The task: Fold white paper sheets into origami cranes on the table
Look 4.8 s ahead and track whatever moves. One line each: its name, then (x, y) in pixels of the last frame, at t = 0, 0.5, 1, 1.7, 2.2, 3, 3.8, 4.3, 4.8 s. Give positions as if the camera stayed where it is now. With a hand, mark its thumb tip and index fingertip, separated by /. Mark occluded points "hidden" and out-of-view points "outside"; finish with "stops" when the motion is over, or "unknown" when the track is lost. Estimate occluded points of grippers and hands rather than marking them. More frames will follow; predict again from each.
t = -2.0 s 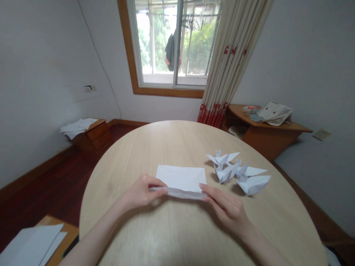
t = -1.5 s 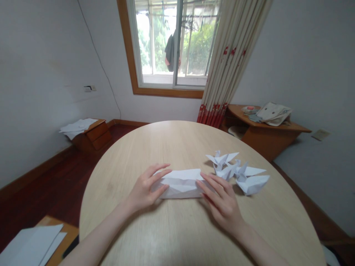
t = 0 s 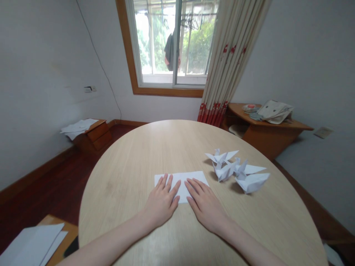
left hand: (178, 196)/(181, 182) (181, 201)/(180, 183) (182, 200)/(181, 181) (177, 204)/(181, 184) (171, 206)/(178, 185) (162, 206)/(169, 180) (162, 207)/(169, 170) (165, 203)/(169, 169) (164, 182)/(165, 158)
right hand: (189, 197)/(183, 183) (188, 199)/(184, 185) (188, 196)/(183, 183) (192, 197)/(185, 182) (194, 199)/(186, 183) (204, 196)/(193, 183) (206, 191)/(189, 182) (196, 194)/(187, 179) (196, 192)/(189, 175)

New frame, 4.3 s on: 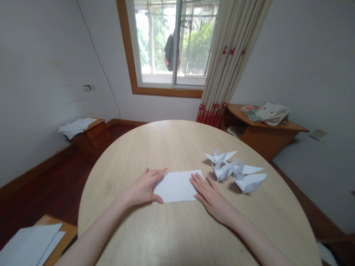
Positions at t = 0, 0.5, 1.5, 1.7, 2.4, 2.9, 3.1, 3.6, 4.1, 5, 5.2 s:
left hand: (164, 203)/(169, 169) (164, 182)/(165, 158) (158, 193)/(177, 183) (161, 177)/(174, 182) (168, 184)/(172, 184) (171, 194)/(176, 188) (176, 199)/(182, 194) (175, 199)/(181, 199) (169, 200)/(179, 198) (169, 190)/(174, 178) (168, 185)/(173, 171)
right hand: (195, 194)/(187, 179) (195, 191)/(188, 175) (196, 194)/(188, 183) (197, 198)/(186, 189) (196, 205)/(190, 200) (198, 204)/(192, 203) (198, 205)/(193, 203) (200, 198)/(192, 199) (203, 194)/(198, 198) (207, 188)/(201, 191) (203, 187)/(198, 179)

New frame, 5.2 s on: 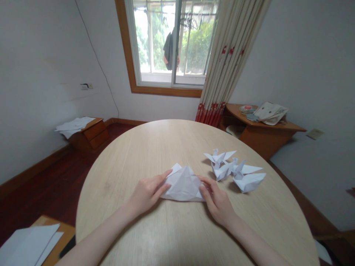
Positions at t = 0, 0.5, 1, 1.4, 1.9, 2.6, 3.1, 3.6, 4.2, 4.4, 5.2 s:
left hand: (168, 185)/(172, 171) (168, 186)/(178, 176) (173, 189)/(178, 177) (175, 191)/(178, 181) (176, 194)/(177, 182) (176, 194)/(176, 183) (175, 194)/(174, 184) (163, 203)/(170, 170) (157, 201)/(165, 169) (156, 198)/(164, 168) (167, 188)/(174, 182)
right hand: (203, 187)/(197, 179) (196, 192)/(187, 176) (188, 195)/(182, 178) (186, 198)/(180, 181) (185, 200)/(179, 184) (186, 198)/(181, 181) (188, 194)/(181, 181) (198, 195)/(179, 185) (199, 200)/(176, 190) (199, 200)/(177, 190) (196, 196)/(181, 182)

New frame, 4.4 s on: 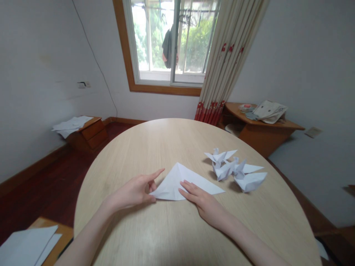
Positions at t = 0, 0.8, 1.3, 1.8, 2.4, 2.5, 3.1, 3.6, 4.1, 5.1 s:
white square paper sheet: (180, 184) (180, 183) (181, 184) (182, 185) (182, 184) (182, 184) (181, 183) (181, 181) (176, 171) (170, 173)
left hand: (156, 199)/(164, 169) (167, 189)/(174, 182) (175, 195)/(179, 184) (175, 196)/(180, 181) (179, 198)/(180, 180) (178, 198)/(180, 180) (175, 196)/(172, 171) (172, 193)/(171, 168) (167, 185)/(161, 163) (160, 175)/(161, 164)
right hand: (200, 200)/(177, 190) (197, 196)/(181, 182) (190, 195)/(181, 183) (187, 195)/(181, 181) (188, 197)/(184, 179) (189, 198)/(185, 180) (189, 198)/(186, 180) (192, 192)/(188, 173) (195, 190)/(186, 175) (187, 197)/(183, 174)

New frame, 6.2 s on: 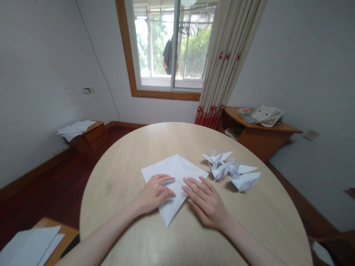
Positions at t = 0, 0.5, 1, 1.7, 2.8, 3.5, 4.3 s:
white square paper sheet: (174, 184) (176, 184) (176, 184) (177, 185) (180, 182) (176, 177) (175, 177)
left hand: (173, 190)/(178, 197) (174, 196)/(177, 188) (173, 197)/(180, 183) (175, 222)/(180, 186) (169, 187)/(171, 180) (166, 182)/(166, 165) (171, 187)/(175, 175)
right hand: (193, 200)/(181, 186) (186, 219)/(178, 187) (188, 204)/(179, 193) (189, 203)/(180, 190) (198, 191)/(194, 174) (189, 194)/(183, 177) (187, 194)/(180, 179)

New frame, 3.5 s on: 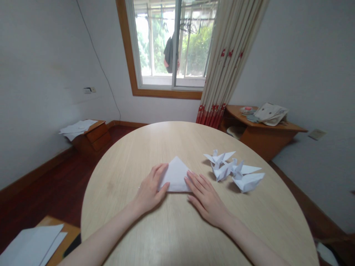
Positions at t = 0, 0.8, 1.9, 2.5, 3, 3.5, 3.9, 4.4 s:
left hand: (167, 182)/(168, 165) (172, 187)/(176, 175) (173, 189)/(177, 177) (173, 189)/(176, 177) (175, 189)/(175, 175) (173, 189)/(164, 170) (169, 186)/(158, 170) (168, 185)/(162, 171)
right hand: (191, 195)/(184, 178) (189, 195)/(181, 179) (186, 201)/(178, 185) (185, 199)/(178, 185) (184, 201)/(179, 186) (184, 202)/(182, 185) stops

